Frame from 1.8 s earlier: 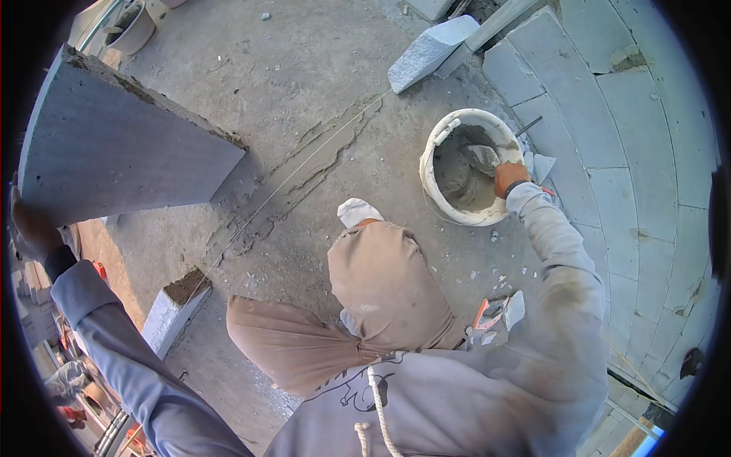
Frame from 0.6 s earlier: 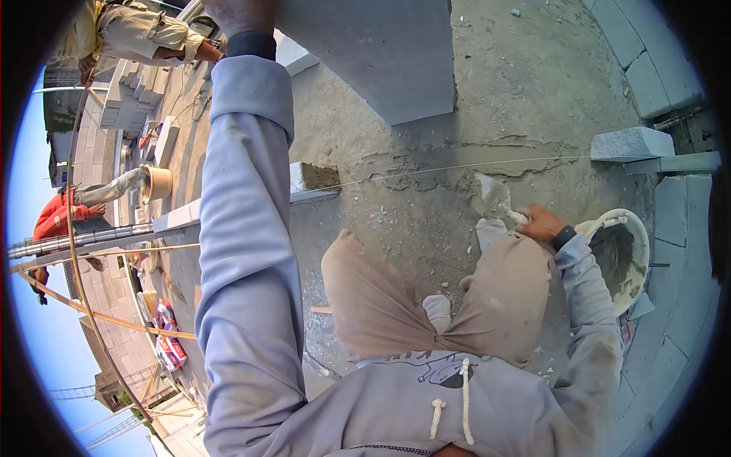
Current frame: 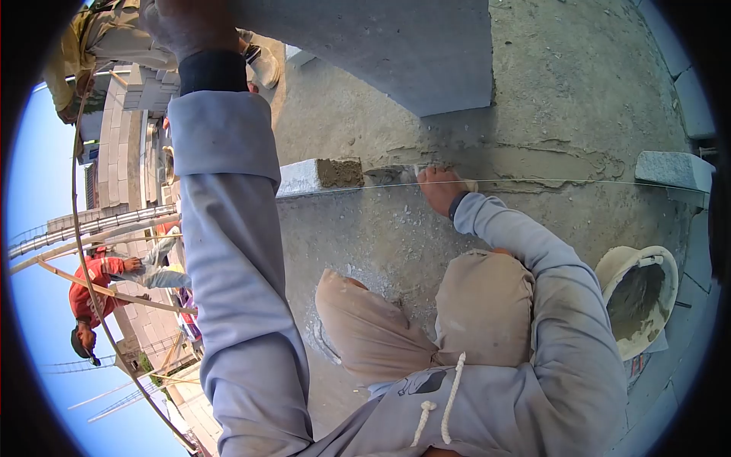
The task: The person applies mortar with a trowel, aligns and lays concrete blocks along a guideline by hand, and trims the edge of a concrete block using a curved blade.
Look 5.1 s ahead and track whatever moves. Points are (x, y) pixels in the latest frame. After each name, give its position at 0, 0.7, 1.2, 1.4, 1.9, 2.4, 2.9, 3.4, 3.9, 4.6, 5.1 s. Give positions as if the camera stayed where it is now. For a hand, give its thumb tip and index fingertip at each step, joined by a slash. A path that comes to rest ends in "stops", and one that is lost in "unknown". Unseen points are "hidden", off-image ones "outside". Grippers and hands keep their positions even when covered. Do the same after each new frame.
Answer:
large grey concrete block: (383, 48) (375, 45) (370, 34) (371, 28) (371, 20) outside (370, 9) (371, 5) outside outside outside
trowel with wooden handle: (409, 175) (397, 182) (472, 186) (497, 191) (512, 178) (513, 176) (511, 172) (509, 166) (549, 193) (629, 324) (629, 324)
right hand: (430, 186)/(430, 179) (410, 206)/(412, 204) (480, 218)/(490, 208) (507, 227)/(516, 217) (531, 207)/(528, 196) (535, 202)/(534, 192) (531, 196)/(528, 186) (529, 193)/(528, 186) (561, 244)/(570, 229) unknown

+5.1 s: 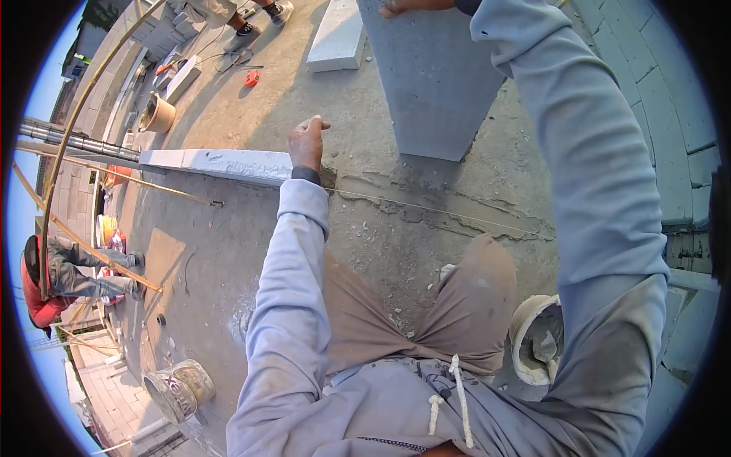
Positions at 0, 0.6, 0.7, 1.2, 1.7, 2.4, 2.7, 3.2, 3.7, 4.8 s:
large grey concrete block: (490, 66) (528, 84) (538, 97) (547, 144) (528, 173) (447, 191) (444, 194) (424, 194) (430, 194) (444, 195)

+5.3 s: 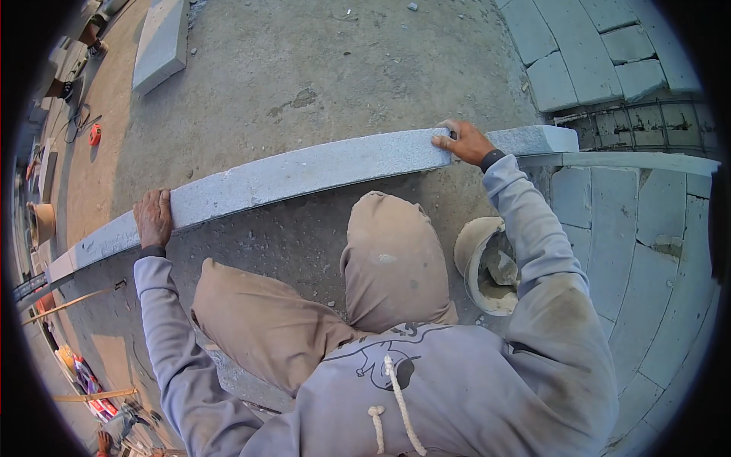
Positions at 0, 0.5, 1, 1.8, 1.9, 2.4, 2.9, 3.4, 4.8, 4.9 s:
small angled concrete block offcut: (532, 141) (532, 141) (532, 141) (532, 141) (532, 141) (532, 141) (532, 141) (532, 141) (526, 138) (519, 129)
right hand: (433, 140)/(439, 132) (434, 140)/(439, 131) (434, 141)/(438, 130) (434, 141)/(439, 130) (435, 142)/(439, 131) (436, 140)/(439, 131) (436, 141)/(440, 130) (433, 141)/(439, 130) (541, 141)/(531, 124) (540, 138)/(530, 116)

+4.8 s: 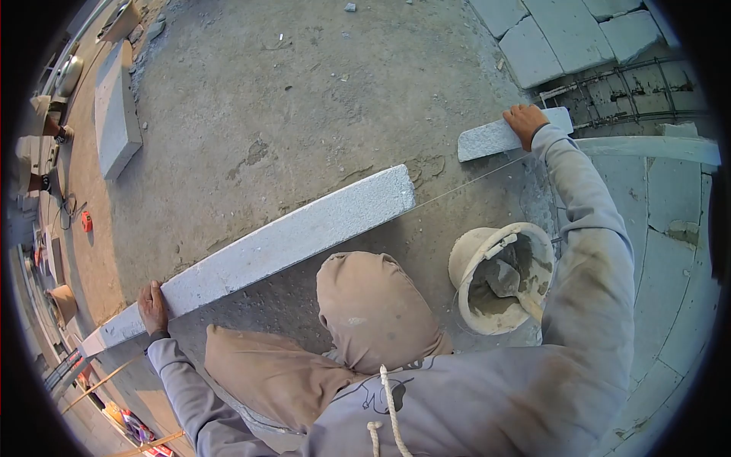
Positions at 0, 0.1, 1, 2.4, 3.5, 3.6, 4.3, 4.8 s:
small angled concrete block offcut: (508, 135) (498, 128) (218, 179) (223, 171) stops
left hand: (153, 283)/(158, 287) (153, 282)/(158, 288) (172, 341)/(158, 332) (166, 320)/(160, 315) (272, 439)/(276, 431) outside/(311, 453) outside outside
right hand: (526, 135)/(511, 117) (524, 132)/(508, 109) (218, 184)/(196, 175) (217, 266)/(224, 248) (262, 369)/(271, 334) (301, 411)/(313, 379) outside outside

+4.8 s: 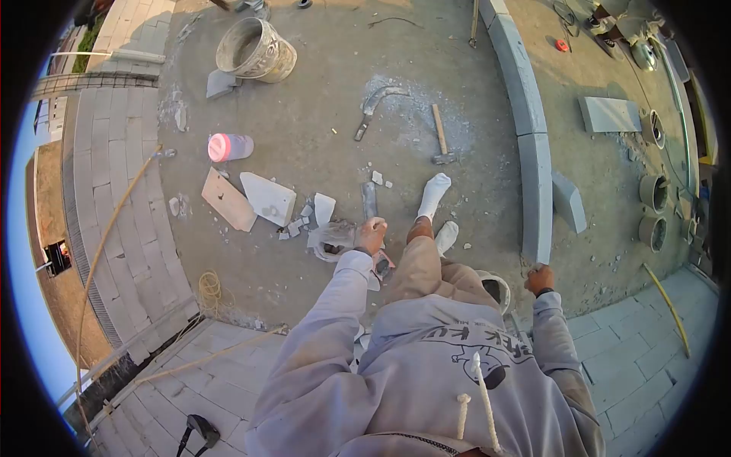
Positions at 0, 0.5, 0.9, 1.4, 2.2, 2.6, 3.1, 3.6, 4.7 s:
left hand: (385, 227)/(383, 224) (366, 284)/(366, 278) (317, 124)/(318, 125) (418, 80)/(415, 85) outside/(465, 0) (455, 2)/(451, 10) outside outside (502, 13)/(498, 13)
right hand: (530, 271)/(529, 272) (483, 194)/(483, 193) (539, 220)/(538, 222) (553, 165)/(553, 167) (575, 95)/(575, 100) (557, 44)/(559, 49) outside (533, 50)/(530, 55) (387, 80)/(379, 81)

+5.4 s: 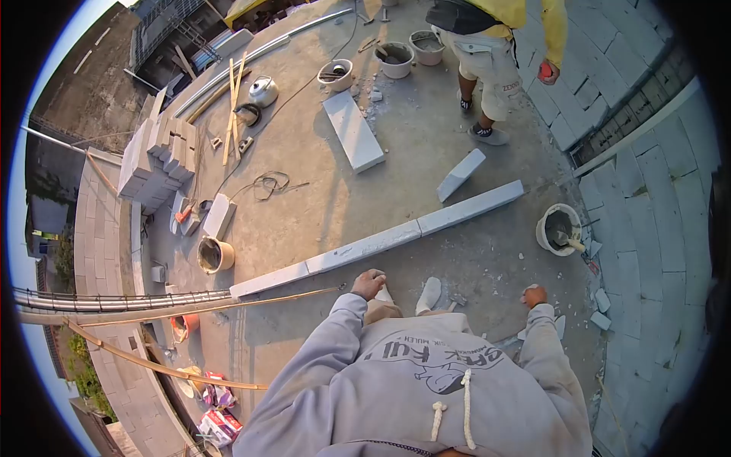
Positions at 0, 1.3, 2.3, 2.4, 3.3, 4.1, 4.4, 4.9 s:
left hand: (382, 278)/(381, 278) (288, 243)/(295, 244) (251, 196)/(257, 201) (226, 190)/(232, 193) (163, 198)/(169, 201) (133, 254)/(137, 254) (127, 279)/(131, 279) (127, 248)/(132, 248)
right hand: (524, 292)/(521, 294) (388, 156)/(390, 155) (275, 107)/(278, 108) (275, 99)/(276, 100) (196, 126)/(198, 124) (140, 194)/(142, 192) (144, 197)/(146, 195) (127, 171)/(129, 169)

